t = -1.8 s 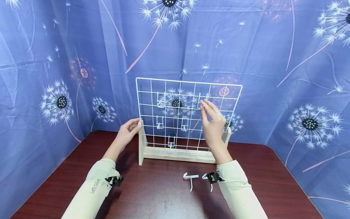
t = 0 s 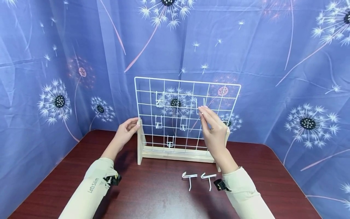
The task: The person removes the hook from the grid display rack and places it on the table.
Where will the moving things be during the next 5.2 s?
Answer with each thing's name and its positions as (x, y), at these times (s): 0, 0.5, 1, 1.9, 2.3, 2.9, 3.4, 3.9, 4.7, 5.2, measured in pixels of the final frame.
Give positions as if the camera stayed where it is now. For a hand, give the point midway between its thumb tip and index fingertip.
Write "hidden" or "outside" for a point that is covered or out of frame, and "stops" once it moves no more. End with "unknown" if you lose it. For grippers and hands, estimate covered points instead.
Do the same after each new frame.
white metal hook: (200, 108) (197, 114) (193, 120) (184, 133) (179, 138) (174, 145) (173, 150) (170, 156) (170, 163) (170, 167)
right hand: (202, 111) (199, 117) (195, 125) (186, 138) (182, 144) (177, 153) (176, 158) (174, 162) (173, 172) (173, 175)

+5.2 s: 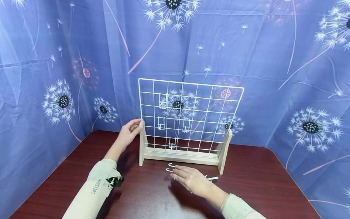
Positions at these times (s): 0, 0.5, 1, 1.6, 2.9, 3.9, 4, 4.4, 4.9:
white metal hook: (172, 168) (172, 171) (172, 173) (172, 174) (172, 176) stops
right hand: (175, 176) (176, 180) (176, 182) (176, 182) (175, 186) (176, 183) (177, 179) (178, 171) (178, 156)

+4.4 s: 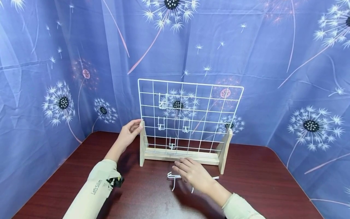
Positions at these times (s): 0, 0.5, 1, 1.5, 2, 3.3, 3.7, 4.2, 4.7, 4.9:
right hand: (179, 171) (179, 156) (186, 138) (189, 131) (189, 129) (187, 128) (186, 128) stops

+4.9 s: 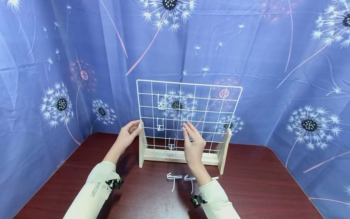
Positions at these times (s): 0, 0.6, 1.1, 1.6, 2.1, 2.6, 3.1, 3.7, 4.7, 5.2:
white metal hook: (184, 124) (181, 126) (175, 132) (171, 138) (166, 142) (162, 146) (159, 149) (156, 153) (154, 163) (154, 166)
right hand: (185, 126) (181, 129) (176, 135) (172, 140) (167, 146) (163, 151) (161, 155) (158, 160) (155, 170) (155, 173)

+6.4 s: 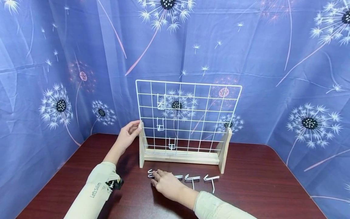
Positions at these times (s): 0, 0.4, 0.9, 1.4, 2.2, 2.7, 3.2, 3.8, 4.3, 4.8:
right hand: (155, 182) (154, 184) (153, 185) (153, 185) (155, 165) (165, 151) (172, 147) stops

